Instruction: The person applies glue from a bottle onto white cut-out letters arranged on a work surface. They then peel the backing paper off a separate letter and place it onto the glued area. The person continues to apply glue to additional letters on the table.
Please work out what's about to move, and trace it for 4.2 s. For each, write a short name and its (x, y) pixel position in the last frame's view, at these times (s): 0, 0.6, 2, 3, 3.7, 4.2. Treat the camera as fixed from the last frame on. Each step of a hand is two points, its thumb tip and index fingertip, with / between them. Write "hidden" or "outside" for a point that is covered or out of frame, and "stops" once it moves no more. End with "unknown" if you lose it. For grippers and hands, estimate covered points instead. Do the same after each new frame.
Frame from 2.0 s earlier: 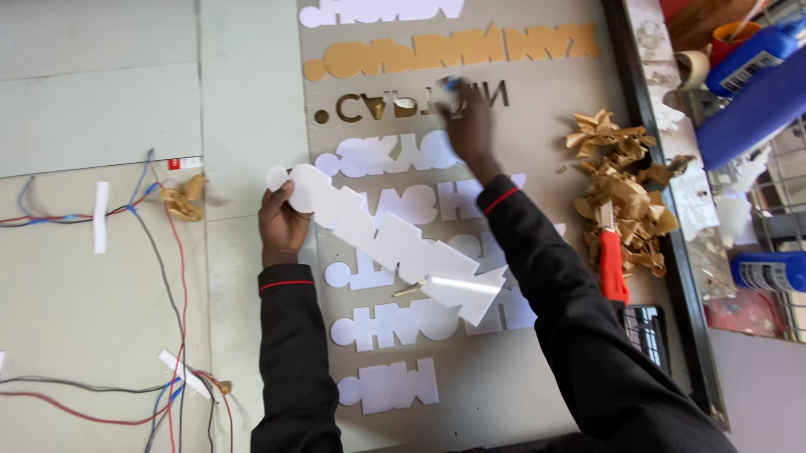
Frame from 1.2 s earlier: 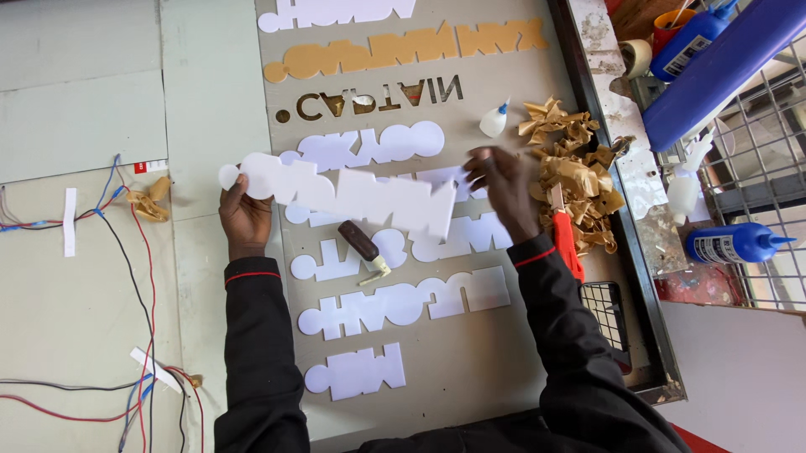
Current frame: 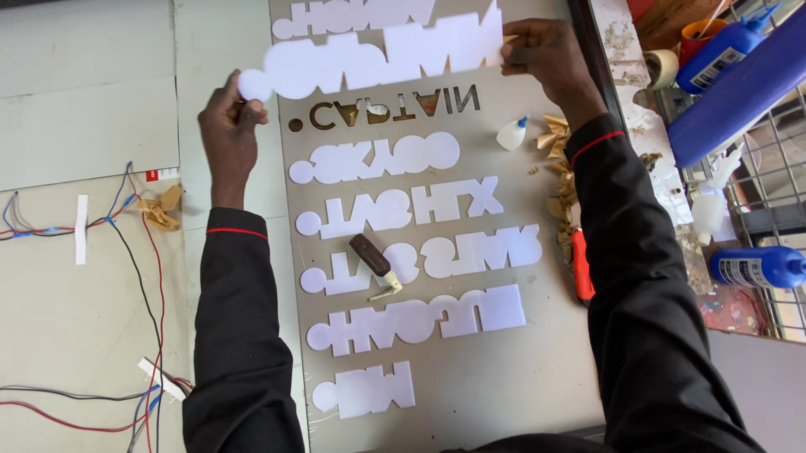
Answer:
white cut-out CAPTAIN lettering: (375, 62) (383, 87) (387, 104) stops
left hand: (261, 88)/(248, 58) (295, 100)/(284, 79) (296, 125)/(290, 102) stops
right hand: (491, 47)/(490, 30) (482, 86)/(481, 74) (476, 100)/(470, 75) stops

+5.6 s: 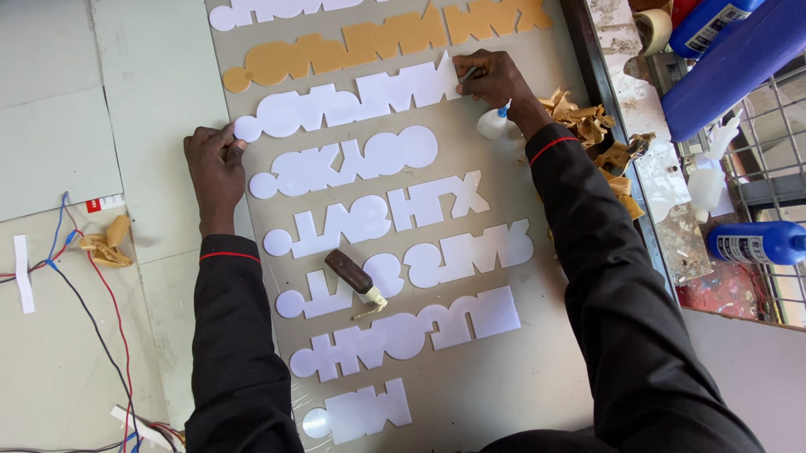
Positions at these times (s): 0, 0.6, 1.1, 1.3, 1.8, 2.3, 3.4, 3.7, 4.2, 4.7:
left hand: (241, 135)/(239, 113) (240, 132)/(238, 111) (237, 137)/(238, 114) (238, 137)/(238, 113) (238, 139)/(238, 113) (237, 141)/(239, 113) (239, 141)/(237, 113) (228, 149)/(237, 114) (201, 139)/(203, 119) (301, 215)/(306, 196)
right hand: (443, 92)/(436, 57) (439, 91)/(435, 61) (441, 93)/(435, 61) (439, 92)/(435, 59) (440, 92)/(436, 59) (441, 92)/(437, 60) (441, 93)/(436, 60) (451, 77)/(439, 54) outside (372, 279)/(333, 272)

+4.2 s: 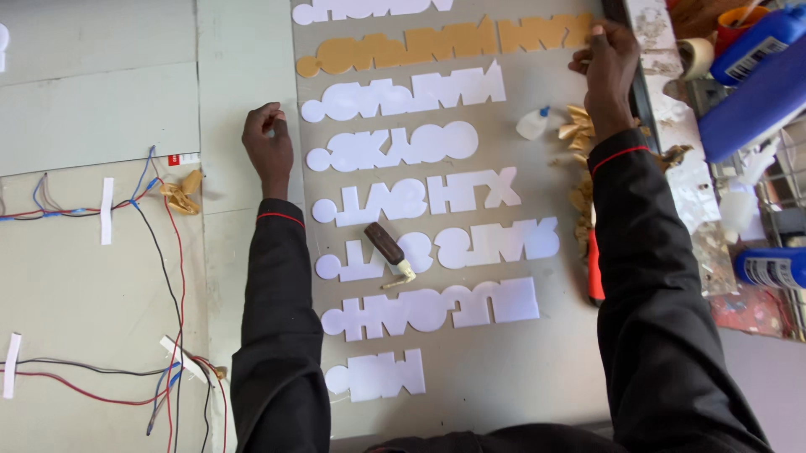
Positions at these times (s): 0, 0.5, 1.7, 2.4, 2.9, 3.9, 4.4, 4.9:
brown spray bottle with cream nozzle: (388, 248) (388, 252) (499, 150) (430, 109) (330, 111) (391, 91) (391, 94) (482, 71)
left hand: (276, 110)/(281, 93) (351, 184)/(358, 168) (294, 184)/(297, 177) (322, 159)/(296, 137) (317, 153)/(292, 138) (328, 124)/(346, 111) (325, 133)/(343, 126) (333, 129)/(349, 117)
right hand: (596, 8)/(588, 9) (404, 254)/(371, 241) (496, 131)/(484, 150) (415, 84)/(435, 119) (295, 99)/(343, 121) (360, 77)/(397, 108) (360, 82)/(402, 108) (455, 51)/(498, 87)

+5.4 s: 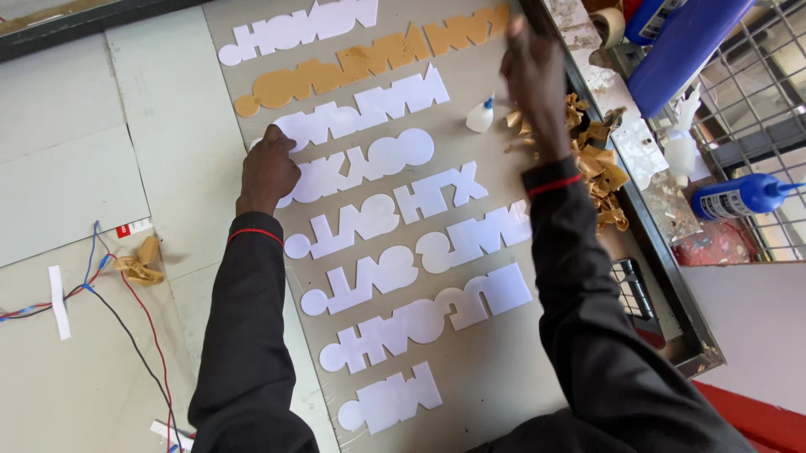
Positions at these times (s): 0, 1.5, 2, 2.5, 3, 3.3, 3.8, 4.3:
brown spray bottle with cream nozzle: (519, 40) (325, 85) (255, 98) (346, 80) (366, 87) (347, 82) (368, 78) (370, 78)
left hand: (286, 163)/(299, 141) (296, 166)/(299, 143) (306, 157)/(292, 135) (306, 161)/(302, 153) (307, 165)/(297, 151) (304, 164)/(295, 148) (330, 144)/(314, 131) (361, 139)/(348, 119)
right hand: (512, 24)/(499, 81) (295, 90)/(345, 98) (221, 109)/(264, 109) (322, 83)/(327, 78) (334, 79)/(368, 104) (309, 71)/(339, 88) (348, 78)/(355, 86) (352, 78)/(359, 84)

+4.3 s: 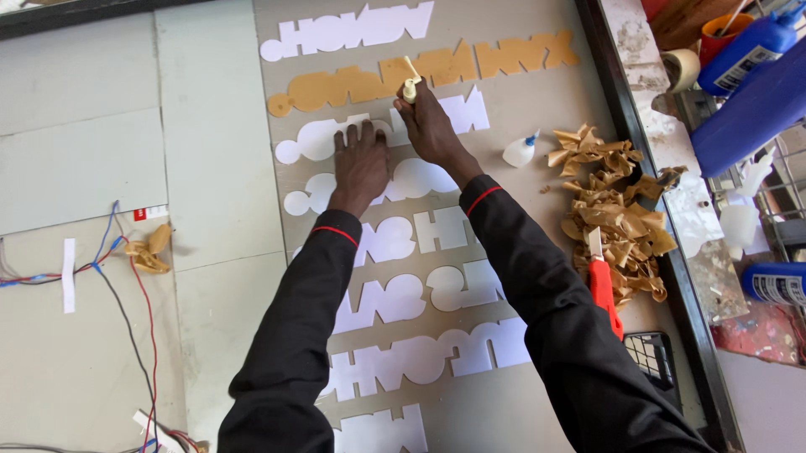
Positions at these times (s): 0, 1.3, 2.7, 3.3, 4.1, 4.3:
brown spray bottle with cream nozzle: (411, 97) (467, 85) (480, 82) (474, 91) (305, 126) (303, 132)
left hand: (393, 154)/(382, 131) (426, 141)/(430, 118) (452, 114)/(450, 116) (278, 173)/(288, 144) (267, 177)/(283, 143) (272, 178)/(290, 154)
right hand: (392, 95)/(398, 102) (443, 81)/(451, 77) (460, 73)/(471, 73) (456, 83)/(464, 80) (278, 135)/(288, 129) (279, 137)/(288, 131)

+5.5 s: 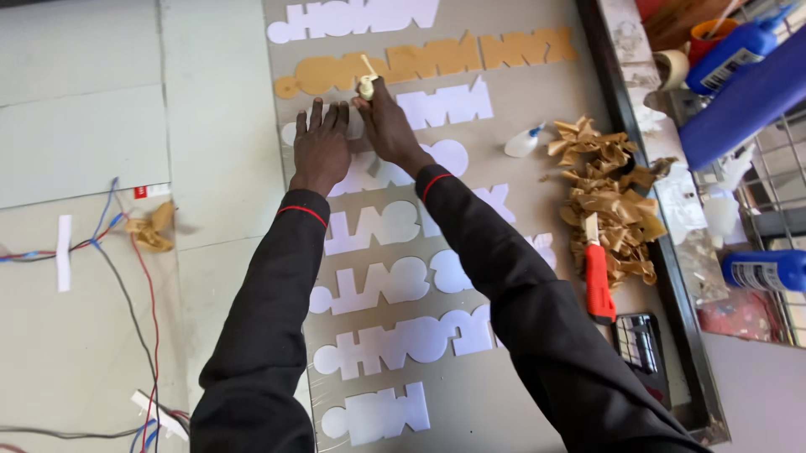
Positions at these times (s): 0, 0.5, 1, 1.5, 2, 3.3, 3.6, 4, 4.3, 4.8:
brown spray bottle with cream nozzle: (366, 93) (397, 85) (395, 114) (484, 76) (486, 78) (484, 64) (479, 70) (463, 66) (463, 69) (444, 63)
left hand: (350, 139)/(350, 93) (346, 144)/(361, 111) (363, 144)/(365, 112) (354, 142)/(364, 108) (351, 142)/(366, 105) (428, 131)/(436, 113) (446, 133)/(445, 114) (443, 129)/(448, 108) (444, 127)/(444, 102) (437, 135)/(438, 99)
right hand: (343, 90)/(349, 86) (376, 86)/(383, 92) (373, 102)/(388, 131) (466, 66)/(470, 63) (468, 63)/(477, 59) (459, 55)/(482, 35) (451, 66)/(473, 52) (433, 63)/(453, 54) (434, 68)/(452, 57) (419, 70)/(436, 50)

